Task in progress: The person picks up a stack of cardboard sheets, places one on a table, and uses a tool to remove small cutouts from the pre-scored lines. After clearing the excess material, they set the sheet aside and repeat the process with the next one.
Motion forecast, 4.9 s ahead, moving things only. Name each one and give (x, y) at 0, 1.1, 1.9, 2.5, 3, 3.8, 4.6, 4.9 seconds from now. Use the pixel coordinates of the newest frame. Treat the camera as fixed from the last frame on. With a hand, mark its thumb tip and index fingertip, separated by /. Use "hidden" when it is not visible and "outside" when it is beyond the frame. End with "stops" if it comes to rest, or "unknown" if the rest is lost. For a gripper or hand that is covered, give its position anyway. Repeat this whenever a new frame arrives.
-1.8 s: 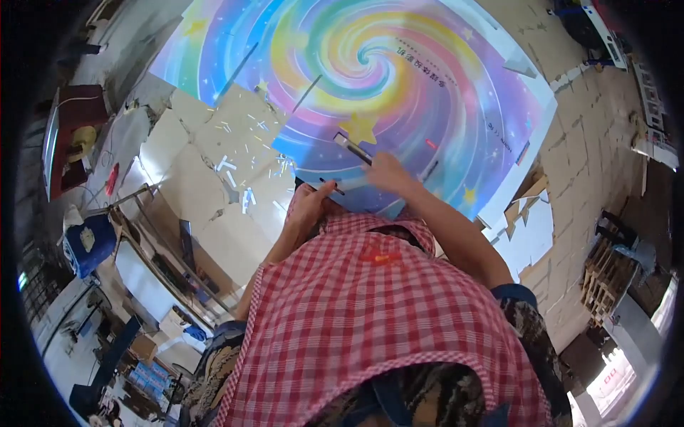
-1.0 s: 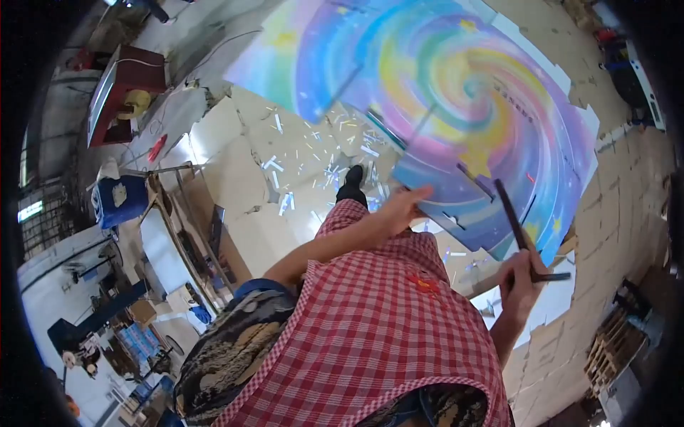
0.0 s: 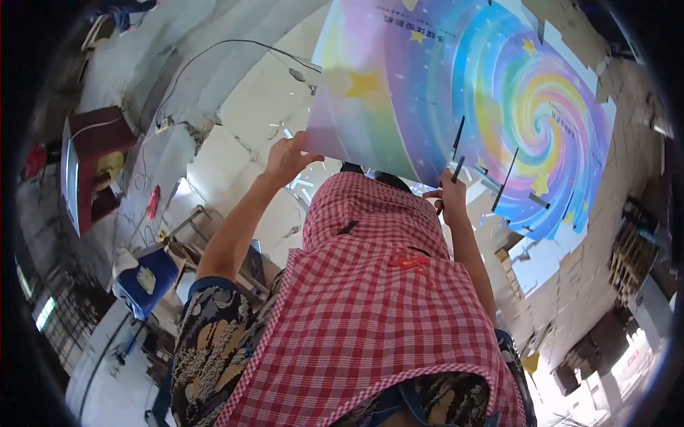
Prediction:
stack of rainbow swirl cardboard sheets: (502, 101) (507, 105) (501, 87) (497, 95) (496, 93) (494, 101) (502, 98) (502, 93)
black L-shaped metal tool: (454, 176) (443, 182) (455, 205) (360, 158) (360, 153) (364, 141) (360, 144) (383, 136)
left hand: (322, 160)/(311, 138) (317, 118)/(316, 119) (317, 147)/(320, 121) (339, 118)/(342, 120) stops
right hand: (447, 169)/(439, 176) (437, 176)/(431, 185) (448, 201)/(454, 198) (355, 164)/(363, 156) (354, 158)/(363, 150) (355, 144)/(355, 149) (354, 151)/(353, 156) (373, 144)/(370, 146)

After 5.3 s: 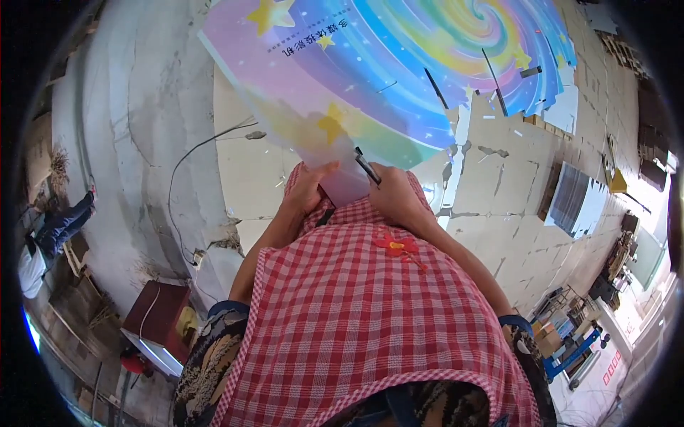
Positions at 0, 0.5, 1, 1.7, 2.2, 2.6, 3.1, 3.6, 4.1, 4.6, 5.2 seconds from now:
stack of rainbow swirl cardboard sheets: (438, 27) (438, 27) (439, 29) (445, 32) (440, 24) (417, 24) (365, 56) (356, 41) (363, 41) (422, 24) (368, 14)
black L-shaped metal tool: (369, 171) (425, 154) (422, 145) (461, 133) (461, 134) (468, 139) (471, 143) (464, 151) (466, 146) stops
left hand: (334, 162)/(334, 153) (331, 159)/(331, 153) (329, 160)/(332, 155) (322, 173)/(325, 166) (330, 179)/(320, 177) (299, 168)/(287, 158) (290, 148)/(275, 139) (295, 147)/(271, 139) (293, 145)/(273, 138) (243, 119)/(226, 115) (202, 31)/(213, 26)
right hand: (370, 176)/(372, 177) (425, 165)/(422, 149) (422, 152)/(419, 153) (457, 133)/(459, 124) (452, 127)/(448, 137) (455, 126)/(458, 139) (464, 123)/(460, 136) (455, 122)/(452, 134) (459, 124)/(454, 135) (463, 125)/(461, 136) (458, 128)/(453, 132)

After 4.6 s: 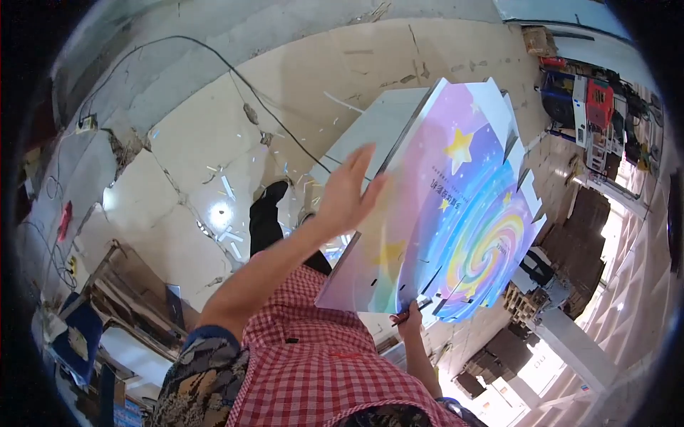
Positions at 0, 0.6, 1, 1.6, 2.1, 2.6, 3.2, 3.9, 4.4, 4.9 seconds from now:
stack of rainbow swirl cardboard sheets: (462, 233) (479, 225) (481, 227) (471, 240) (477, 256) (479, 261) (466, 247) (482, 263) (475, 271) (471, 266)
left hand: (381, 180)/(371, 148) (443, 78)/(444, 85) (439, 80)/(437, 81) (313, 248)/(309, 238) (332, 282)/(326, 277) (332, 310)/(329, 284) (318, 296)/(310, 283) (321, 309)/(309, 294) (327, 323)/(323, 303) (311, 309)/(315, 299)

